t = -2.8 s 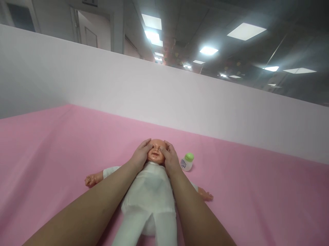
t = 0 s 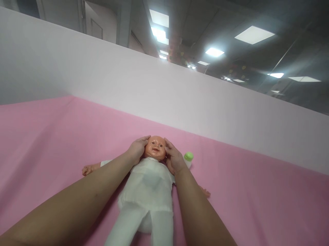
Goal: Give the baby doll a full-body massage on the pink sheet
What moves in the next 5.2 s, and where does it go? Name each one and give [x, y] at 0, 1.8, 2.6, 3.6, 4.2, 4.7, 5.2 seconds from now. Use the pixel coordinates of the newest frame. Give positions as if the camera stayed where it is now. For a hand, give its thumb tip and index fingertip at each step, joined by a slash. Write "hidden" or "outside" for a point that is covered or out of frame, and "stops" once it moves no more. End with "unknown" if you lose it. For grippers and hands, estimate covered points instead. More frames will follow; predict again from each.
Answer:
left hand: [151, 140]/[152, 136] [156, 144]/[154, 136] [154, 141]/[154, 136] [157, 144]/[154, 137] [155, 141]/[155, 137] [151, 142]/[152, 136] [157, 143]/[154, 137]
right hand: [163, 146]/[164, 139] [158, 144]/[163, 138] [163, 142]/[163, 140] [157, 145]/[162, 139] [162, 141]/[163, 139] [164, 147]/[164, 138] [158, 144]/[163, 139]

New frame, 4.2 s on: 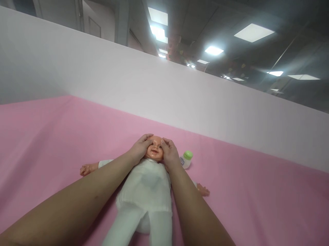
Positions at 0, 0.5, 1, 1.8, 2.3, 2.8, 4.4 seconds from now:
right hand: [161, 140]/[162, 139] [163, 146]/[163, 138] [157, 144]/[162, 138] [162, 141]/[162, 138] [163, 149]/[164, 138] stops

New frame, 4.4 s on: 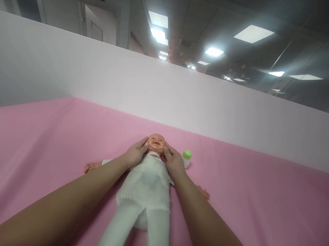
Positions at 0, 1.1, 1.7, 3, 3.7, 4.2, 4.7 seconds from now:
left hand: [150, 142]/[150, 137] [156, 149]/[153, 139] [150, 142]/[151, 138] [153, 144]/[154, 139] [156, 150]/[153, 138] [152, 143]/[155, 140] [157, 151]/[152, 139]
right hand: [164, 147]/[165, 142] [158, 150]/[166, 142] [167, 147]/[164, 142] [163, 148]/[164, 142] [156, 151]/[161, 144] [166, 147]/[163, 143] [155, 152]/[162, 144]

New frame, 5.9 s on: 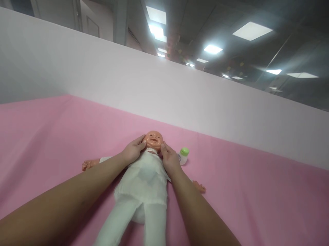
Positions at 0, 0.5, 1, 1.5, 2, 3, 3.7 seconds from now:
left hand: [148, 139]/[150, 136] [154, 145]/[153, 139] [154, 146]/[153, 139] [149, 140]/[153, 138] unknown
right hand: [162, 144]/[160, 142] [156, 147]/[159, 141] [155, 147]/[160, 142] [162, 144]/[161, 141] [157, 146]/[159, 143] [159, 147]/[160, 142] [164, 149]/[162, 144]

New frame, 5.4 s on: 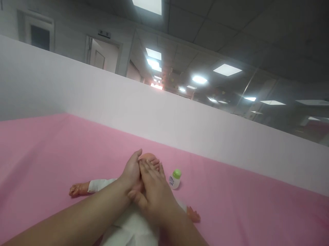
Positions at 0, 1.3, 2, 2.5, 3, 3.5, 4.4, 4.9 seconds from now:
right hand: [125, 195]/[139, 163] [113, 226]/[133, 169] [127, 196]/[138, 165] [118, 208]/[138, 164] [119, 205]/[136, 168] [128, 237]/[133, 189] [154, 197]/[151, 182] [162, 203]/[150, 186]

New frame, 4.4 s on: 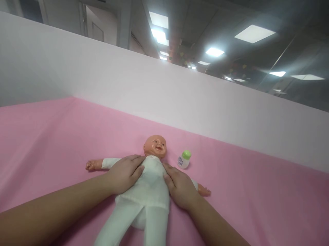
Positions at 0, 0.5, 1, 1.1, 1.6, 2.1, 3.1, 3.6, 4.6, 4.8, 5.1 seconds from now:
left hand: [144, 165]/[148, 159] outside/[184, 222] [148, 174]/[153, 161] [146, 164]/[148, 159] [144, 160]/[149, 159] [145, 162]/[151, 160] outside [155, 191]/[159, 166] [144, 162]/[142, 169] [145, 162]/[145, 166] [145, 162]/[147, 164]
right hand: [163, 176]/[160, 163] [171, 181]/[159, 165] [171, 181]/[159, 164] [172, 179]/[161, 164] [130, 238]/[118, 210] [151, 194]/[150, 168] [169, 177]/[159, 166] [170, 178]/[160, 165] [137, 229]/[134, 187] [144, 204]/[141, 177] [154, 188]/[155, 165]

